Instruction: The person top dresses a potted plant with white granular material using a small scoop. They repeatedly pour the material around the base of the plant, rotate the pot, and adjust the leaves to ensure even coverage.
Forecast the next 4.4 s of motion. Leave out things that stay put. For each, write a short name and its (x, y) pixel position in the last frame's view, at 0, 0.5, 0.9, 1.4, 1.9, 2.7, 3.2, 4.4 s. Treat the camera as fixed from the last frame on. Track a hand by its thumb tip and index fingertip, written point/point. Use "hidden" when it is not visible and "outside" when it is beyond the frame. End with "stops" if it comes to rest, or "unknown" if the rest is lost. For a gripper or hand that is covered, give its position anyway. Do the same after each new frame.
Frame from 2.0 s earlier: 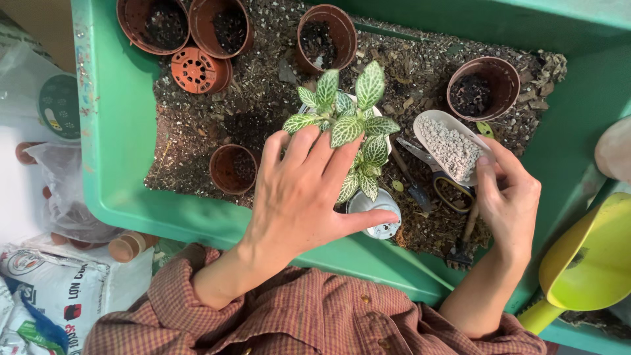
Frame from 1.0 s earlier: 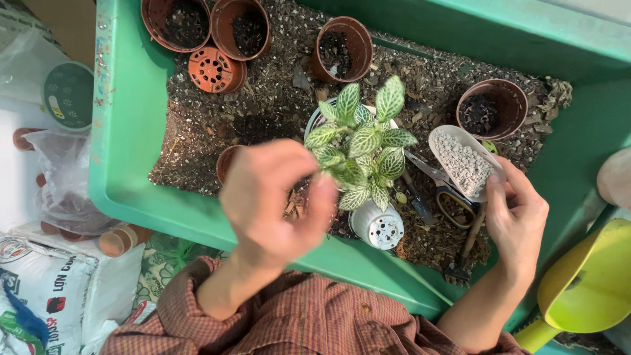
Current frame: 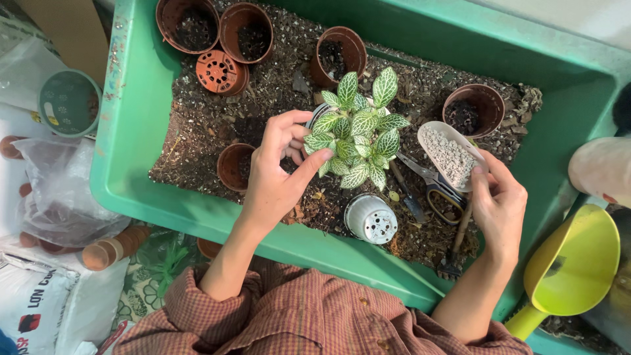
left hand: (329, 154)/(310, 116) (328, 154)/(298, 127) (321, 152)/(307, 134) (318, 157)/(307, 150) (320, 167)/(318, 152) (323, 168)/(321, 160) (317, 151)/(313, 145) (317, 114)/(380, 111)

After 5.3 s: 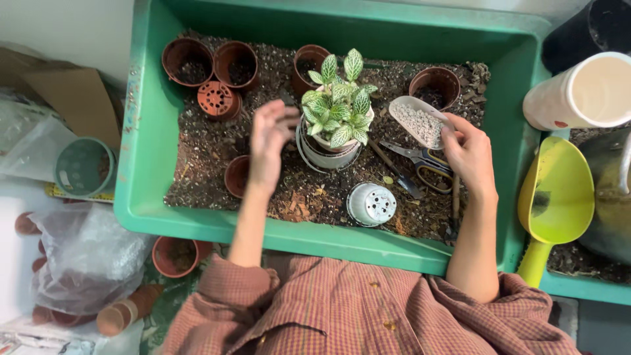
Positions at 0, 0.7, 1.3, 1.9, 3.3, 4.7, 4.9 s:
small translucent scoop with white granules: (419, 122) (418, 120) (420, 121) (423, 117) (437, 121) (430, 121) (427, 121)
white-veined fittonia in a white pot: (337, 108) (337, 97) (329, 103) (340, 104) (355, 110) (336, 106) (336, 104)
left hand: (288, 123)/(286, 100) (344, 147)/(321, 77) (343, 150)/(314, 88) (304, 98)/(296, 64) (333, 135)/(331, 123) (310, 133)/(301, 94) (305, 116)/(304, 102)
right hand: (444, 128)/(442, 111) (444, 128)/(440, 111) (446, 128)/(444, 111) (447, 125)/(444, 109) (456, 128)/(457, 113) (455, 130)/(455, 114) (452, 130)/(452, 114)

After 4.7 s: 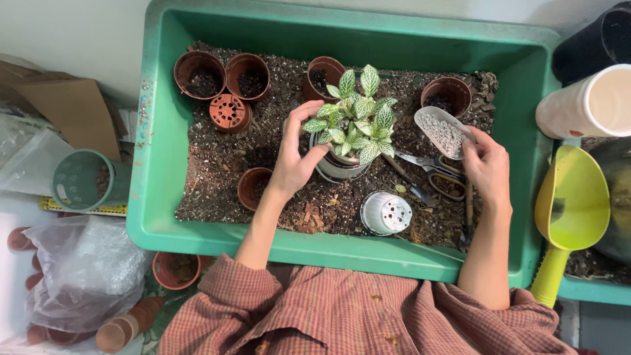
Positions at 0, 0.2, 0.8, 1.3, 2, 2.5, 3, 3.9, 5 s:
white-veined fittonia in a white pot: (354, 120) (354, 118) (347, 120) (345, 120) (343, 115) (341, 116) (345, 119) stops
left hand: (328, 147)/(319, 109) (323, 130)/(320, 116) (305, 144)/(307, 139) (279, 137)/(286, 122) (332, 143)/(323, 124) (344, 150)/(332, 126) (316, 101)/(333, 98) (316, 125)/(334, 104) (337, 118)/(287, 84)

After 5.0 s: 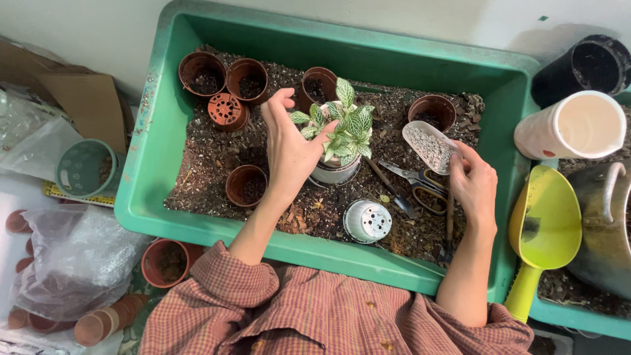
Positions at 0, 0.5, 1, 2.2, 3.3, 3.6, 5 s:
small translucent scoop with white granules: (429, 147) (429, 148) (429, 149) (420, 188) (422, 283) outside outside
white-veined fittonia in a white pot: (339, 128) (338, 129) (337, 128) (348, 142) (354, 172) outside outside
left hand: (335, 124)/(291, 88) (329, 127)/(302, 92) (306, 107)/(309, 95) (300, 146)/(303, 131) (349, 196)/(343, 134) (422, 329)/(493, 285) outside
right hand: (455, 156)/(456, 141) (454, 156)/(454, 141) (455, 157)/(455, 143) (440, 204)/(442, 190) (442, 310)/(450, 295) outside outside

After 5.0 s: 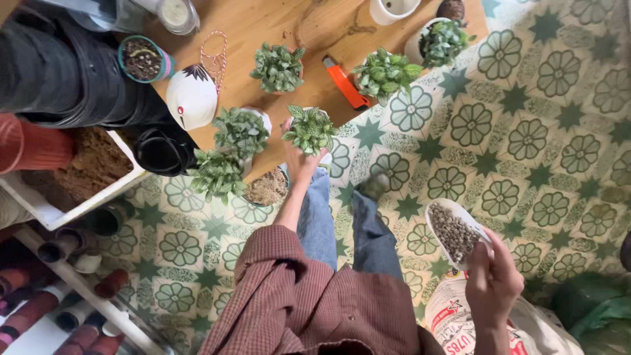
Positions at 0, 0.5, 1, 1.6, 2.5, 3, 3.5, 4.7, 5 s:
small translucent scoop with white granules: (456, 233) (443, 196) (445, 189) (457, 214) (405, 185) (253, 342) outside outside outside
white-veined fittonia in a white pot: (310, 130) (305, 98) (311, 104) (311, 104) (311, 104) hidden hidden hidden hidden
bushy bright green fittonia in a white pot: (386, 75) (386, 75) (386, 75) (345, 69) (229, 240) outside outside outside outside
left hand: (327, 145)/(315, 125) (317, 122)/(307, 106) (315, 135)/(286, 136) (363, 87)/(327, 63) (282, 265)/(257, 245) outside outside outside outside
right hand: (480, 245)/(486, 227) (469, 205)/(473, 188) (471, 196)/(475, 177) (482, 223)/(487, 203) (431, 179)/(427, 162) (274, 328)/(253, 314) outside outside outside

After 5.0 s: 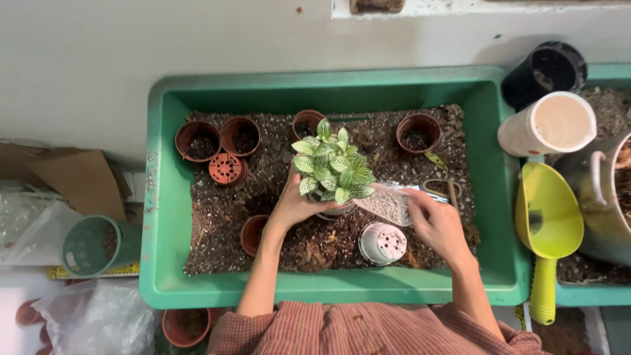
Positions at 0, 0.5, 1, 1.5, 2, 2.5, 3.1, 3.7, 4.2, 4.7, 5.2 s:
small translucent scoop with white granules: (385, 204) (386, 208) (390, 208) (391, 204) (390, 206) (393, 205) (392, 202) (387, 196) (384, 189) stops
bushy bright green fittonia in a white pot: (332, 168) (329, 165) (329, 165) (327, 165) (327, 164) (327, 164) (339, 163) (348, 161) (347, 160) (343, 158) (341, 158)
left hand: (338, 207)/(316, 154) (347, 201)/(318, 163) (351, 201)/(313, 161) (345, 196)/(322, 168) (346, 192)/(332, 173) (350, 204)/(328, 177) (345, 205)/(277, 161) (341, 181)/(298, 157) stops
right hand: (407, 200)/(403, 186) (408, 206)/(405, 195) (412, 206)/(408, 193) (414, 204)/(410, 192) (415, 205)/(410, 192) (419, 206)/(416, 193) (422, 200)/(420, 191) (417, 192)/(413, 186) (411, 182)/(410, 175) (414, 182)/(410, 173) (409, 182)/(404, 172)

